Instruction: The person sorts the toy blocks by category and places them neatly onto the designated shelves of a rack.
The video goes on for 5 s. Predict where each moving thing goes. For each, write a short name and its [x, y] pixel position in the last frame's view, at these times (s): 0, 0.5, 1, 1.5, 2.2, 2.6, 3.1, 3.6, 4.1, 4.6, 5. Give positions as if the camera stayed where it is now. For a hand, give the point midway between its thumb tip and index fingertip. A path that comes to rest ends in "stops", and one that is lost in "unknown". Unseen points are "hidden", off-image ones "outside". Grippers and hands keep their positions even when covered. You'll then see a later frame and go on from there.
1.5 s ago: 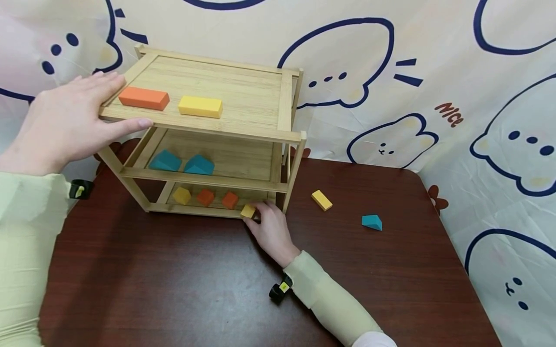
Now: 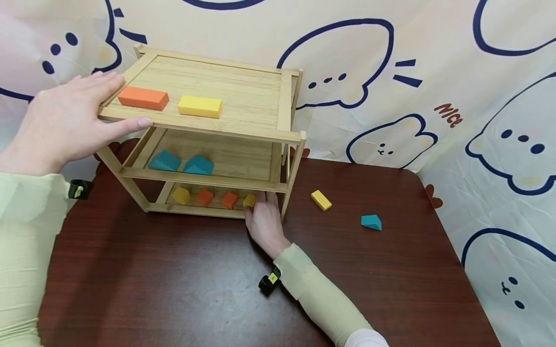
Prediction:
right hand: [245, 198] [238, 207] [240, 217] [251, 219] [292, 197] [315, 179] [326, 169] [329, 168] [326, 176] [318, 191] [313, 197]

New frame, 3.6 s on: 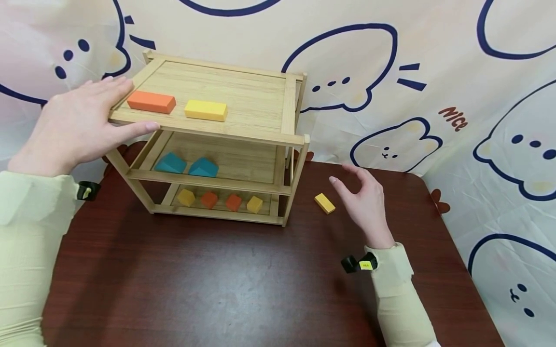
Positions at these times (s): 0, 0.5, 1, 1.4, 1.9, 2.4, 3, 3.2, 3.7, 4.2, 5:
yellow rectangular block: [325, 203] [325, 203] [325, 203] [324, 201] [325, 202] [325, 201] [327, 189] [327, 185] [329, 180] [328, 177] [328, 175]
right hand: [332, 171] [329, 178] [322, 194] [316, 199] [319, 203] [321, 204] [323, 191] [324, 188] [326, 183] [326, 179] [326, 177]

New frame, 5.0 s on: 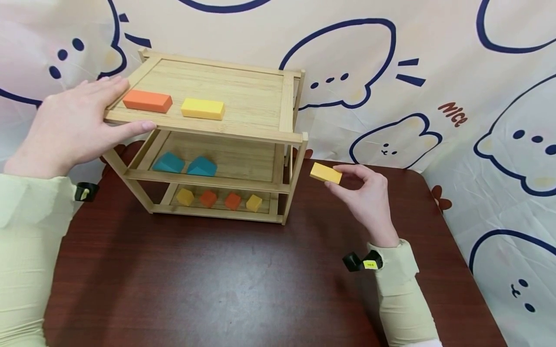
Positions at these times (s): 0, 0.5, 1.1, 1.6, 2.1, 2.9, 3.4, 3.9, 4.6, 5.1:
yellow rectangular block: [326, 173] [327, 172] [321, 173] [308, 176] [286, 177] [257, 163] [238, 151] [241, 126] [255, 109] [257, 113]
right hand: [325, 175] [327, 173] [321, 174] [309, 178] [288, 179] [260, 167] [243, 154] [246, 129] [257, 110] [258, 112]

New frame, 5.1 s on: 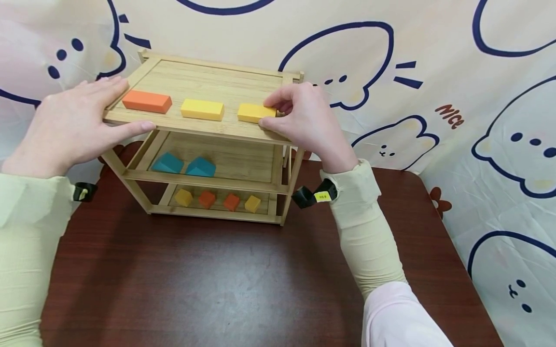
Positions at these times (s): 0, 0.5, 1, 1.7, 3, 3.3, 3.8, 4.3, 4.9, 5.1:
right hand: [258, 113] [257, 111] [256, 106] [257, 112] [268, 157] [275, 169] [291, 173] [307, 171] [326, 171] [333, 171]

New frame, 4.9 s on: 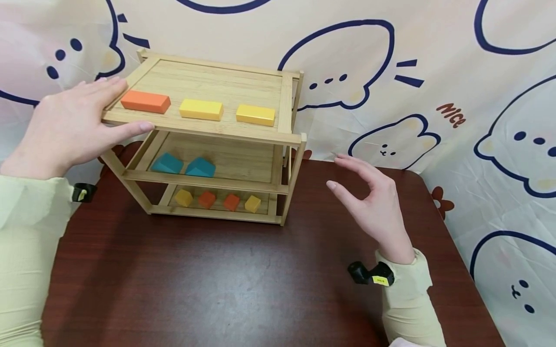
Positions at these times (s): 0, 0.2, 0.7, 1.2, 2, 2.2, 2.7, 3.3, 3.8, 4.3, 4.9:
right hand: [326, 171] [333, 170] [350, 168] [363, 171] [373, 185] [370, 192] [363, 215] [366, 223] [370, 222] stops

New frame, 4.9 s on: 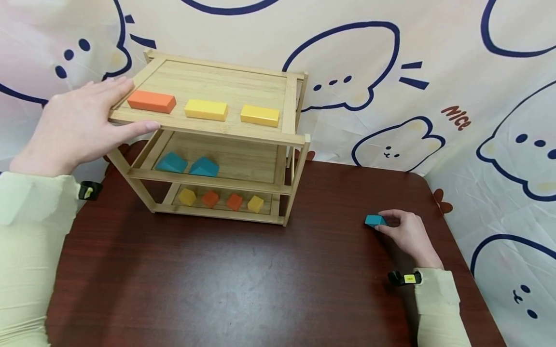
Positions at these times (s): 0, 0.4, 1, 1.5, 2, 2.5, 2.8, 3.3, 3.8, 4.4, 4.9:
teal triangular block: [375, 221] [375, 219] [370, 217] [366, 213] [361, 210] [356, 209] [352, 208] [348, 206] [344, 205] stops
right hand: [373, 220] [372, 218] [369, 216] [363, 213] [358, 210] [353, 209] [349, 208] [344, 206] [341, 205] stops

